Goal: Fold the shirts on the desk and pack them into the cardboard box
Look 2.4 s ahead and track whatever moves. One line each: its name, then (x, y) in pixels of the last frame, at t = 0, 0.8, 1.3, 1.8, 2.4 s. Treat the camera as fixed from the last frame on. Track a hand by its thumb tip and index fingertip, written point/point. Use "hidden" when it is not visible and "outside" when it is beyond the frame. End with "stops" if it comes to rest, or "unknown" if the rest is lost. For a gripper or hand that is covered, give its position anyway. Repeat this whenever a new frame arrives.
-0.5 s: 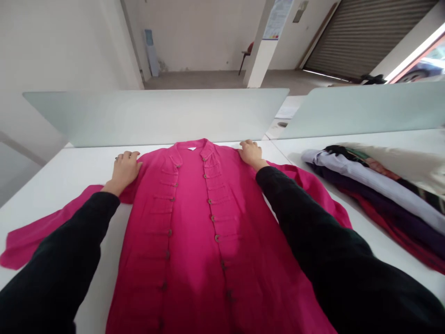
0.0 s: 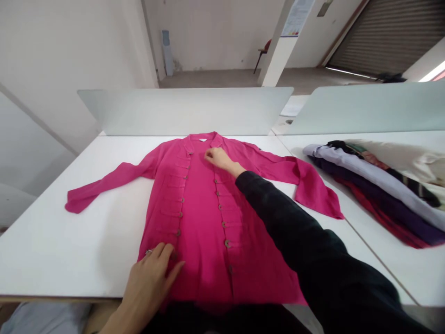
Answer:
pink button-up shirt: (202, 209) (202, 209) (205, 206) (211, 205) (209, 203)
left hand: (174, 257)/(172, 256) (137, 309)/(148, 282) (135, 314)/(144, 303) (197, 317)/(206, 317) (209, 320)/(211, 312)
right hand: (208, 158)/(207, 160) (202, 166)/(202, 167) (189, 156)/(190, 150) (204, 146)/(199, 145) (201, 160)/(200, 151)

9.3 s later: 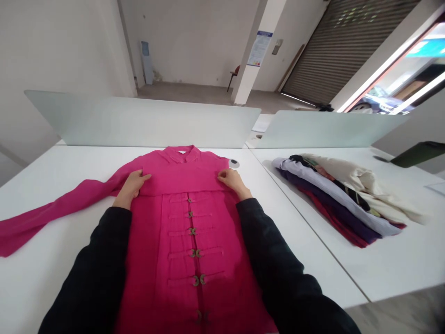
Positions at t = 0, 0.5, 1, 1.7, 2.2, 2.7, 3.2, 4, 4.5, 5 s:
left hand: (156, 173)/(149, 174) (147, 174)/(143, 167) (147, 174)/(143, 167) (46, 217)/(51, 207) unknown
right hand: (219, 178)/(218, 178) (227, 175)/(227, 175) (230, 175)/(230, 175) (227, 175)/(224, 175) (226, 175)/(223, 175) (226, 174)/(223, 175) (224, 166)/(222, 170) (226, 171)/(220, 164) (221, 174)/(216, 169) (220, 190)/(213, 187)

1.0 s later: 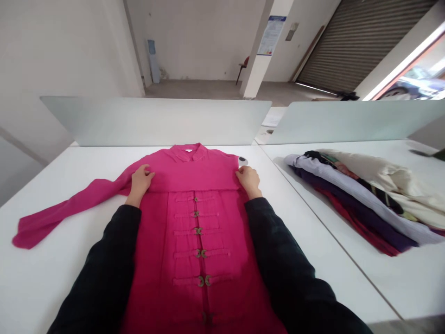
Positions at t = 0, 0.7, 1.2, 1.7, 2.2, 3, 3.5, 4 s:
left hand: (153, 173)/(150, 166) (63, 214)/(67, 205) unknown
right hand: (238, 173)/(238, 173) (234, 173)/(232, 173) (234, 172)/(231, 173) (234, 172)/(230, 172) (231, 164)/(229, 168) (233, 168)/(227, 162) (228, 172)/(224, 166) (227, 189)/(220, 186)

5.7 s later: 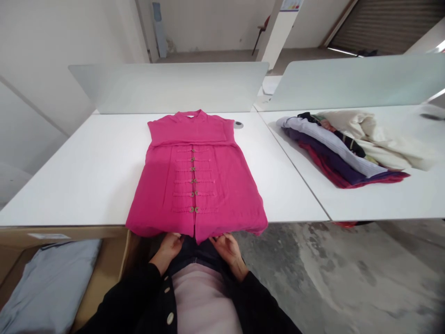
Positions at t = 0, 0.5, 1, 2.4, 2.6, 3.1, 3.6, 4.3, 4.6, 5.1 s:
pink button-up shirt: (195, 176) (194, 178) (196, 189) (194, 154) (194, 155) (193, 155) (193, 150) (190, 143) stops
left hand: (182, 229)/(175, 232) (178, 253)/(175, 249) (169, 237)/(157, 238) (160, 126)/(157, 123) (161, 128)/(161, 126) (149, 116)/(151, 123) (141, 129)/(140, 133) (138, 158)/(137, 162) (142, 161)/(141, 162) (137, 160)/(139, 158)
right hand: (221, 234)/(224, 234) (235, 247)/(234, 244) unknown

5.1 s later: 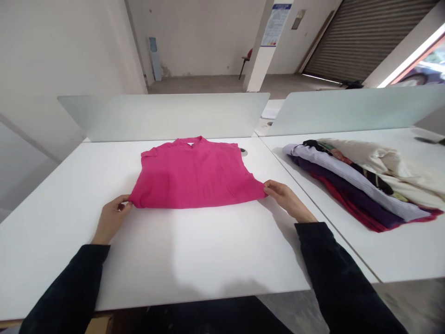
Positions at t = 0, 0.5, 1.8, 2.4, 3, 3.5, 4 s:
pink button-up shirt: (195, 176) (195, 179) (195, 202) (194, 225) (188, 226) stops
left hand: (132, 204)/(134, 199) (132, 202)/(130, 209) (150, 212)/(148, 199) (181, 292)/(214, 275) (173, 304)/(206, 292) (176, 311)/(206, 291) (196, 316)/(219, 285)
right hand: (260, 187)/(264, 192) (259, 191)/(265, 197) (240, 251)/(232, 235) (264, 264)/(247, 249) (207, 180)/(207, 179) (225, 204)/(219, 198) (278, 237)/(257, 222)

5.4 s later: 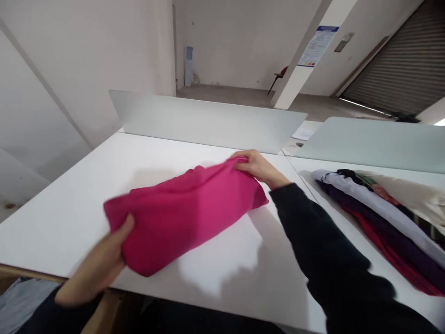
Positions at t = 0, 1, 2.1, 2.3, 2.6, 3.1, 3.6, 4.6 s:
pink button-up shirt: (189, 213) (185, 210) (196, 229) (196, 229) (196, 229) (196, 229) (179, 248) (114, 324)
right hand: (229, 169)/(228, 169) (208, 171)/(206, 162) (232, 188)/(230, 181) (234, 189)/(231, 184) (203, 223)/(201, 222) (228, 187)/(233, 178) unknown

